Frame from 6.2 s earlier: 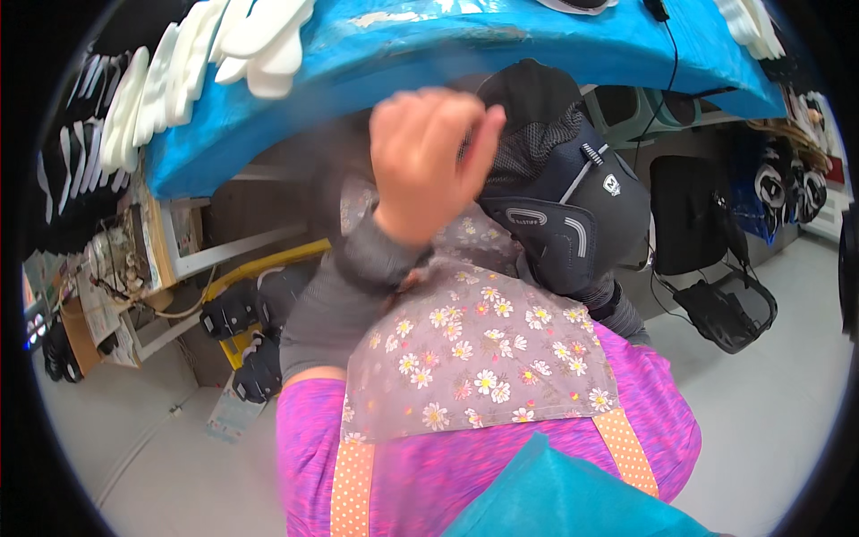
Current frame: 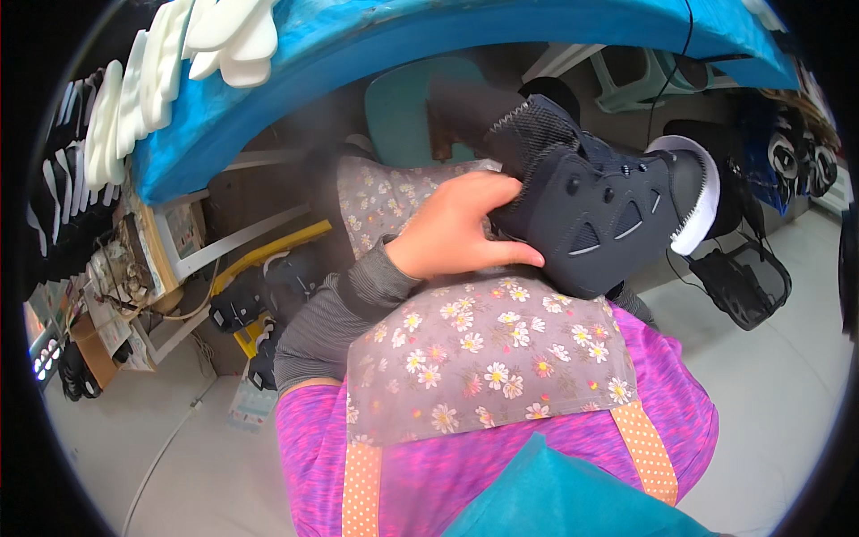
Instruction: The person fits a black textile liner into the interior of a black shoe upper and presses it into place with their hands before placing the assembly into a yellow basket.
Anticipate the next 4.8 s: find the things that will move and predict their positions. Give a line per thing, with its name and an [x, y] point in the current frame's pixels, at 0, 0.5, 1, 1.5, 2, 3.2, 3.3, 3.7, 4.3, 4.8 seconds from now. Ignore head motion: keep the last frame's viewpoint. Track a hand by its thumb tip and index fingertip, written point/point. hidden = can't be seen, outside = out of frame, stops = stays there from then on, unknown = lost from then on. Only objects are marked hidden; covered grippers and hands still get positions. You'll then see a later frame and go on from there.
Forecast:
black shoe upper with textile liner: [591, 201] [564, 183] [550, 210] [542, 207] [539, 199] [506, 143] [495, 137] [510, 131] [505, 157] [522, 172]
left hand: [538, 263]/[517, 204] [513, 267]/[491, 218] [505, 285]/[505, 242] [508, 263]/[515, 222] [492, 243]/[500, 213] [320, 168]/[417, 93] [347, 168]/[423, 93] [402, 176]/[449, 111] [407, 190]/[461, 152] [418, 198]/[420, 198]

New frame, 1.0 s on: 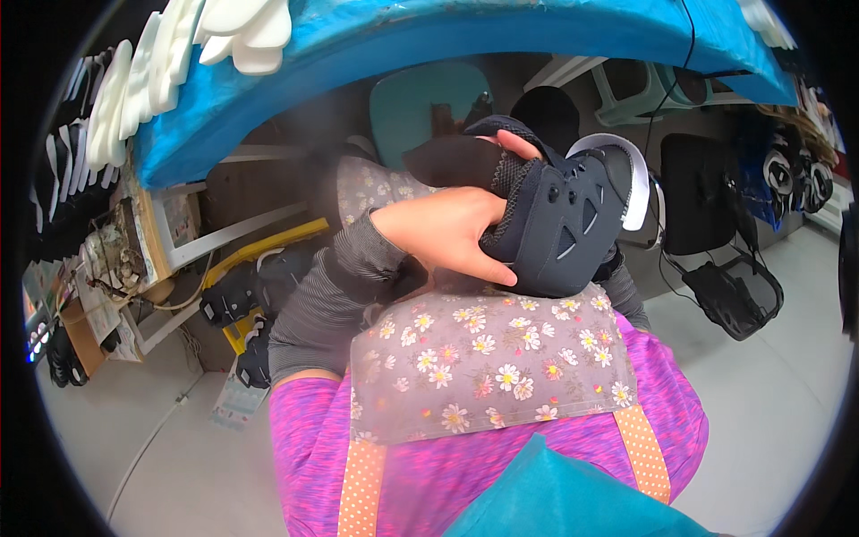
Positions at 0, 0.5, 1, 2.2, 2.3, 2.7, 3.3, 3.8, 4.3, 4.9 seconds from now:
black shoe upper with textile liner: [553, 212] [547, 206] [547, 199] [534, 142] [519, 136] [538, 132] [530, 157] [539, 173] [541, 179] [534, 175]
left hand: [505, 282]/[507, 242] [510, 261]/[517, 222] [494, 241]/[503, 213] [331, 152]/[431, 89] [359, 154]/[437, 90] [413, 167]/[460, 110] [416, 181]/[468, 152] [422, 195]/[423, 196] [502, 181]/[511, 137] [484, 174]/[500, 141]

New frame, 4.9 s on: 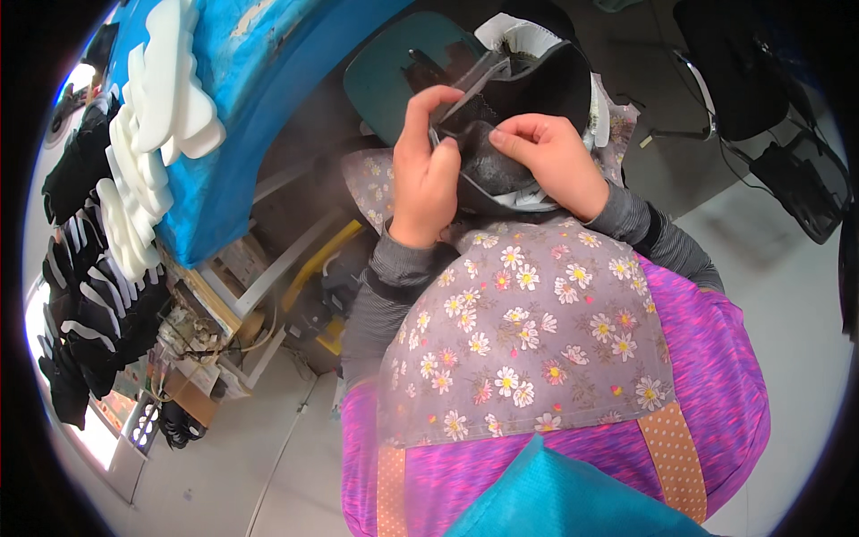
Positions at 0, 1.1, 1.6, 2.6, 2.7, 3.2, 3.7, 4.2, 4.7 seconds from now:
black shoe upper with textile liner: [507, 118] [506, 118] [522, 123] [512, 129] [510, 128] [539, 103] stops
left hand: [451, 141]/[455, 95] [445, 125]/[452, 81] [458, 113]/[464, 77] [444, 121]/[454, 80] [440, 121]/[449, 79] [456, 106]/[458, 78] [475, 107]/[489, 97] [540, 159]/[516, 142] [524, 158]/[540, 146]
right hand: [493, 137]/[489, 141] [544, 173]/[531, 171] [524, 206]/[515, 194] [539, 148]/[528, 157] [537, 150]/[526, 159] [536, 173]/[504, 161] [537, 184]/[503, 166] [518, 179]/[500, 179] [538, 198]/[509, 202]

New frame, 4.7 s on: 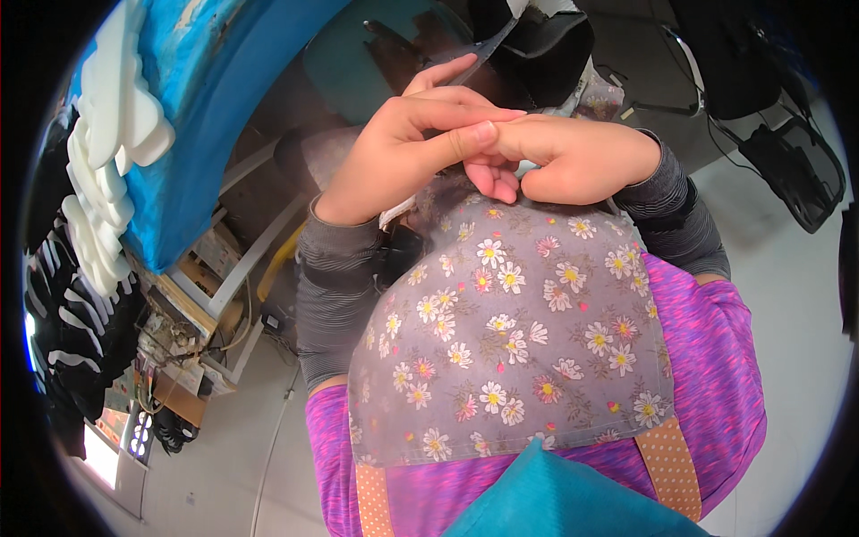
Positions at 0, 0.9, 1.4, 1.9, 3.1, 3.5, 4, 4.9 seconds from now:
black shoe upper with textile liner: [521, 78] [521, 78] [488, 91] [499, 71] [497, 75] [500, 77] [503, 79] [478, 124]
left hand: [500, 142]/[519, 127] [493, 153]/[495, 148] [439, 90]/[424, 47] [456, 96]/[439, 40] [438, 86]/[442, 38] [436, 77]/[440, 41] [434, 74]/[435, 32] [423, 175]/[376, 87]
right hand: [516, 185]/[483, 190] [528, 198]/[496, 210] [511, 96]/[528, 109] [479, 138]/[501, 139] [486, 116]/[480, 102] [487, 125]/[477, 113] [494, 127]/[481, 119] [487, 145]/[459, 127]

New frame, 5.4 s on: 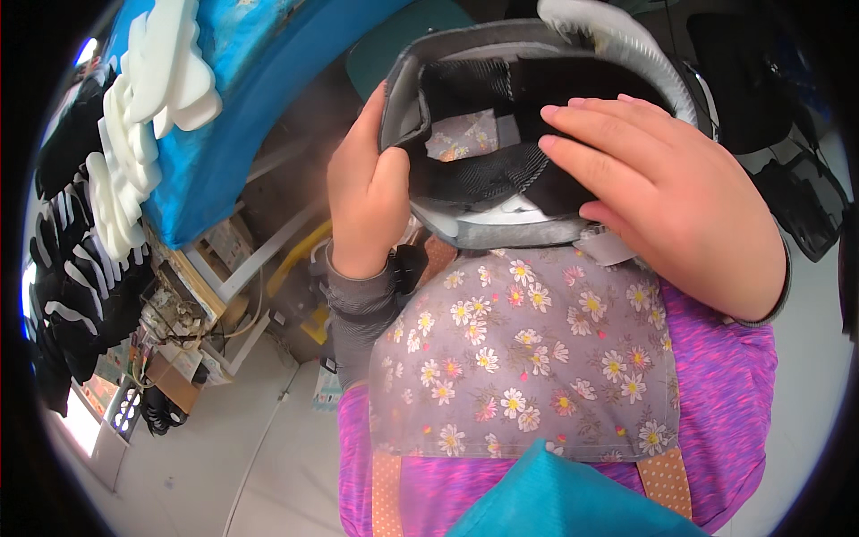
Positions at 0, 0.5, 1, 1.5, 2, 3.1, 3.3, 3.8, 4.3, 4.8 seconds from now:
black shoe upper with textile liner: [523, 134] [536, 149] [538, 162] [539, 163] [536, 165] [530, 157] [531, 158] [530, 153] [530, 159] [535, 159]
left hand: [394, 149]/[391, 81] [444, 152]/[447, 90] [442, 159]/[456, 103] [463, 146]/[454, 103] [452, 149]/[460, 107] [443, 148]/[449, 98] [445, 148]/[449, 101] [440, 146]/[445, 97] [444, 151]/[453, 102] [448, 149]/[456, 102]
right hand: [607, 202]/[563, 146] [496, 149]/[497, 139] [492, 153]/[504, 141] [487, 143]/[505, 134] [487, 135]/[508, 122] [517, 149]/[509, 126] [523, 150]/[518, 139] [513, 159]/[511, 146] [519, 155]/[519, 147] [528, 167]/[526, 159]

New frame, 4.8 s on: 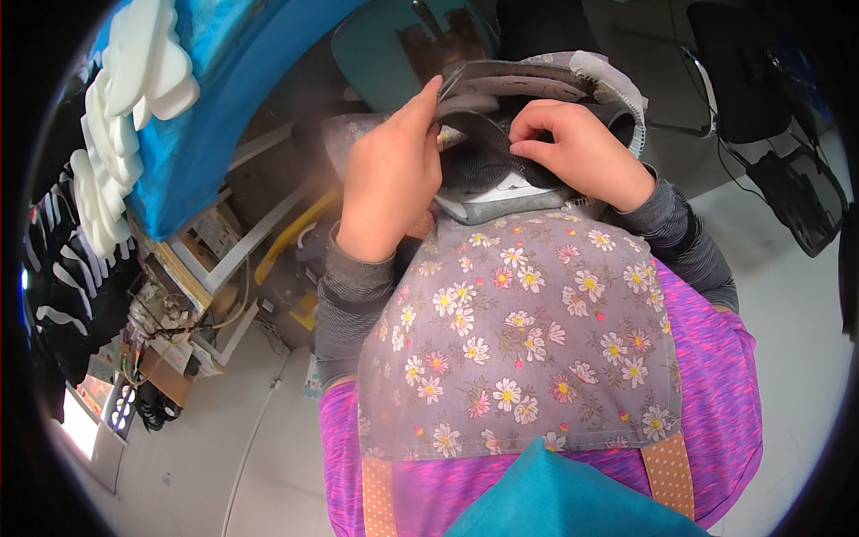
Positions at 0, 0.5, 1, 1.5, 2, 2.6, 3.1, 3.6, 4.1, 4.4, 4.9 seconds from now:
black shoe upper with textile liner: [526, 140] [526, 139] [520, 132] [521, 126] [514, 122] [511, 124] [507, 135] [511, 131] [501, 127] [490, 125] [492, 137]
left hand: [433, 128]/[442, 78] [433, 131]/[442, 81] [425, 130]/[429, 84] [419, 128]/[417, 84] [411, 140]/[409, 86] [435, 127]/[425, 98] [424, 139]/[441, 94] [430, 129]/[443, 97] [430, 126]/[433, 96] [417, 113]/[418, 82] [421, 126]/[429, 92]
right hand: [519, 147]/[516, 139] [524, 143]/[518, 122] [536, 142]/[534, 119] [508, 152]/[516, 144] [454, 123]/[450, 103] [452, 109]/[470, 92] [460, 117]/[475, 114] [455, 124]/[474, 117] [484, 113]/[510, 102] [517, 123]/[515, 87] [456, 119]/[467, 113]

